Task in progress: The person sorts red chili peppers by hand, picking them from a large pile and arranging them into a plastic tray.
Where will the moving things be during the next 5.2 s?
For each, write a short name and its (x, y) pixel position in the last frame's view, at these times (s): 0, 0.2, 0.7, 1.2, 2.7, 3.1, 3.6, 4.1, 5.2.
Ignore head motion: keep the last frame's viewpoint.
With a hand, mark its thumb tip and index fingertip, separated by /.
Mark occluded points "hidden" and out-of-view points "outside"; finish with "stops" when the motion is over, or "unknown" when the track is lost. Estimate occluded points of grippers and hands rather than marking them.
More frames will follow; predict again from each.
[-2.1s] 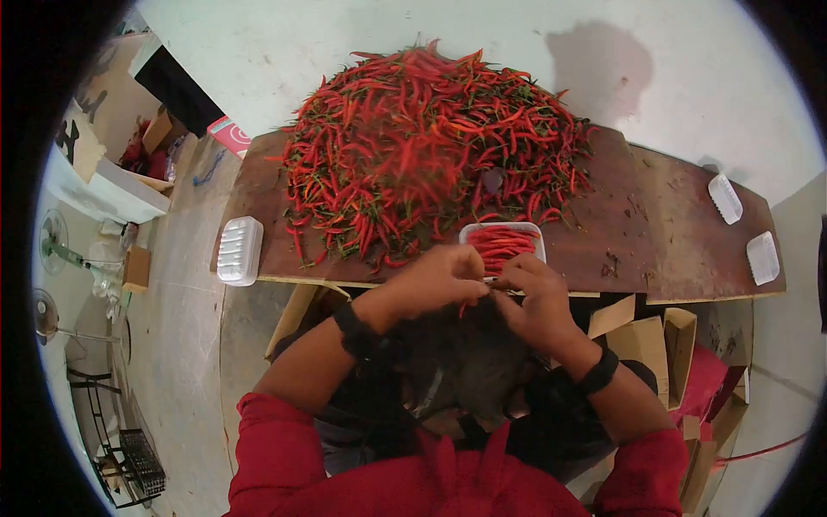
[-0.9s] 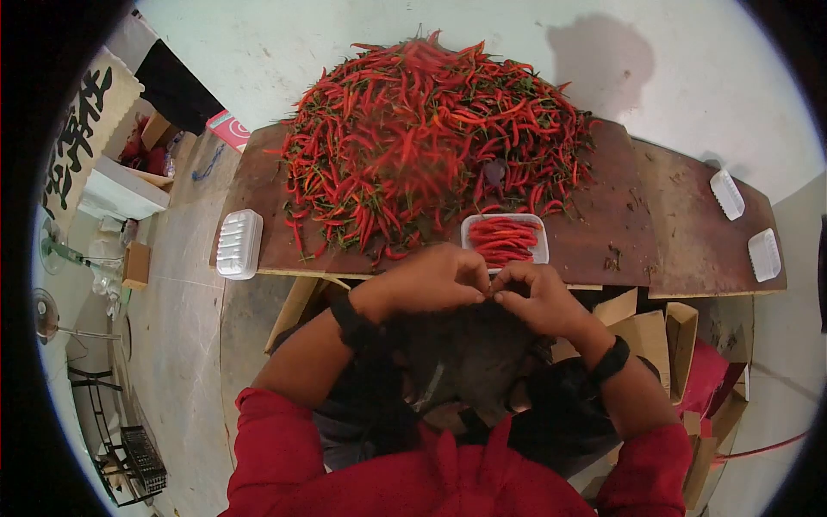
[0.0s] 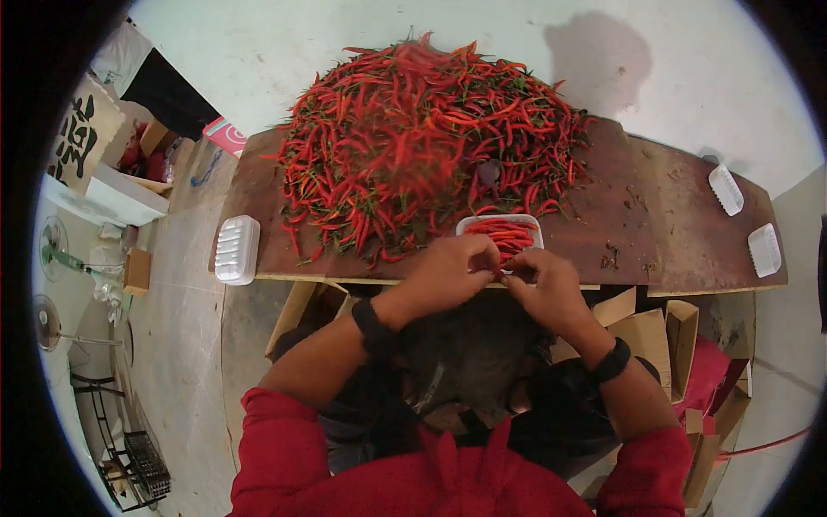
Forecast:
red chili pepper: (498, 270) (503, 268) (509, 247) (502, 234) hidden hidden hidden hidden hidden
red chili pepper: hidden hidden hidden hidden hidden hidden (402, 186) (463, 250) (482, 271)
left hand: (493, 276)/(493, 265) (499, 271)/(500, 259) (491, 252)/(494, 240) (476, 240)/(481, 228) (436, 211)/(435, 205) (428, 219)/(418, 214) (385, 188)/(383, 191) (458, 252)/(457, 250) (475, 273)/(476, 265)
right hand: (510, 278)/(512, 265) (514, 272)/(514, 260) (523, 250)/(525, 239) (527, 239)/(527, 234) (522, 242)/(522, 236) (511, 258)/(514, 253) (509, 254)/(514, 249) (491, 273)/(490, 262) (491, 287)/(487, 288)

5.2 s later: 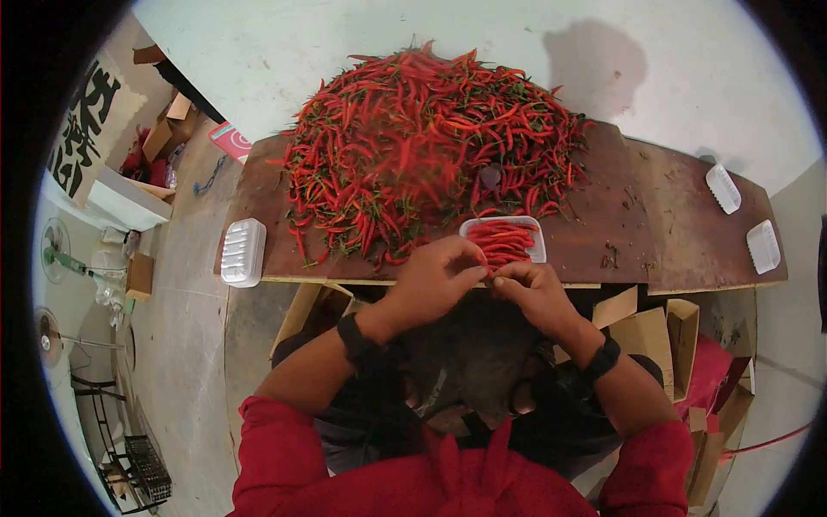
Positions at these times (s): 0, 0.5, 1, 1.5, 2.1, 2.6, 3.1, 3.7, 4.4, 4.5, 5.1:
red chili pepper: (486, 269) (472, 261) (500, 248) (505, 243) hidden hidden hidden hidden hidden hidden hidden
red chili pepper: hidden hidden hidden hidden hidden hidden hidden hidden (435, 218) (451, 224) (492, 246)
left hand: (480, 270)/(481, 263) (470, 249)/(472, 250) (474, 254)/(468, 243) (481, 251)/(479, 239) (482, 253)/(482, 244) (482, 250)/(483, 243) (481, 248)/(481, 243) (392, 219)/(396, 213) (431, 213)/(431, 202) (449, 230)/(450, 215) (477, 250)/(476, 243)
right hand: (495, 284)/(491, 287) (493, 319)/(499, 314) (532, 260)/(528, 251) (531, 254)/(526, 242) (527, 257)/(519, 247) (521, 259)/(515, 251) (518, 262)/(511, 251) (545, 236)/(543, 226) (521, 246)/(522, 239) (507, 254)/(508, 251) (507, 263)/(509, 251)

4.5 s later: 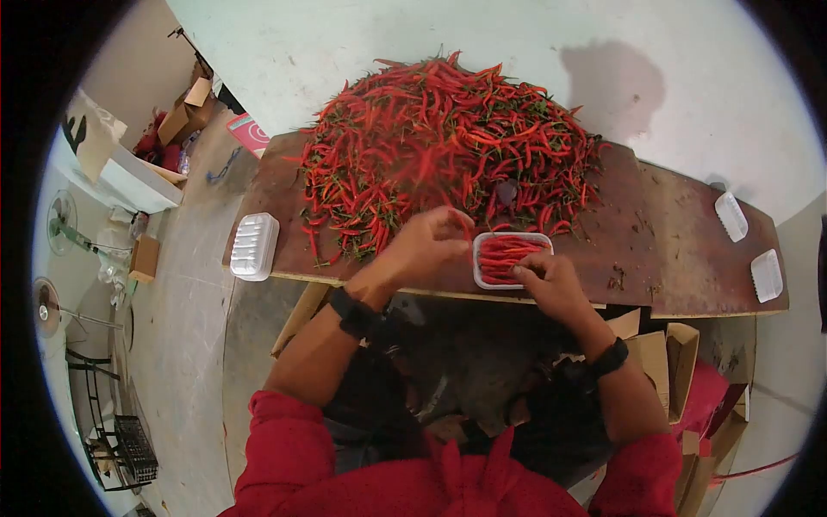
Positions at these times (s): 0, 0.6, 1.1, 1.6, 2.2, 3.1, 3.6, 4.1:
red chili pepper: (468, 237) (506, 261) (516, 258) (520, 261) hidden hidden hidden hidden
left hand: (466, 242)/(467, 228) (492, 264)/(491, 257) (491, 255)/(490, 248) (495, 264)/(495, 255) (498, 262)/(498, 256) (457, 216)/(463, 208) (432, 218)/(440, 208) (466, 254)/(468, 243)
right hand: (519, 270)/(520, 267) (519, 279)/(521, 267) (546, 271)/(544, 259) (550, 271)/(548, 265) (546, 272)/(546, 260) (548, 266)/(548, 257) (554, 264)/(556, 255) (511, 282)/(513, 270)

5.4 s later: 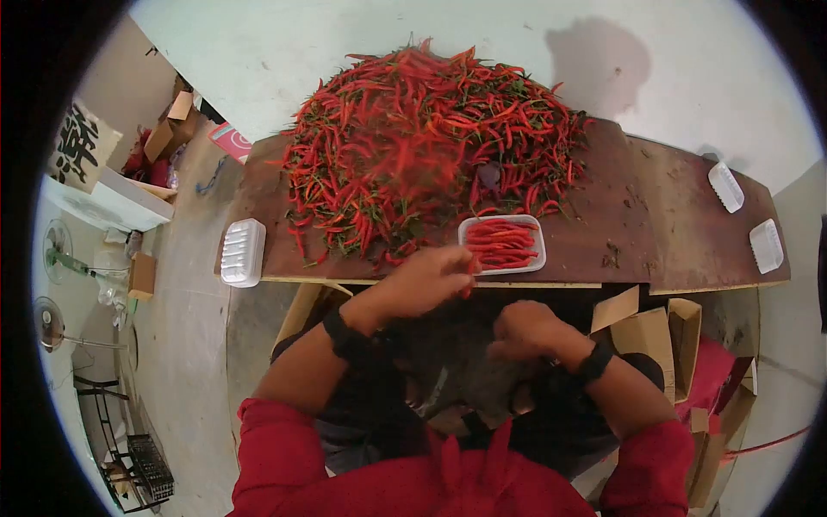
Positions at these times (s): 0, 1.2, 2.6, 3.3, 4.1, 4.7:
red chili pepper: (470, 275) (496, 278) (502, 251) hidden hidden hidden
left hand: (466, 274)/(474, 270) (483, 289)/(484, 274) (479, 257)/(481, 247) (472, 248)/(474, 241) (393, 221)/(386, 213) (465, 254)/(465, 256)
right hand: (500, 351)/(506, 340) (510, 282)/(513, 277) (525, 261)/(518, 250) (522, 260)/(516, 247) (524, 260)/(523, 247) (489, 264)/(486, 256)

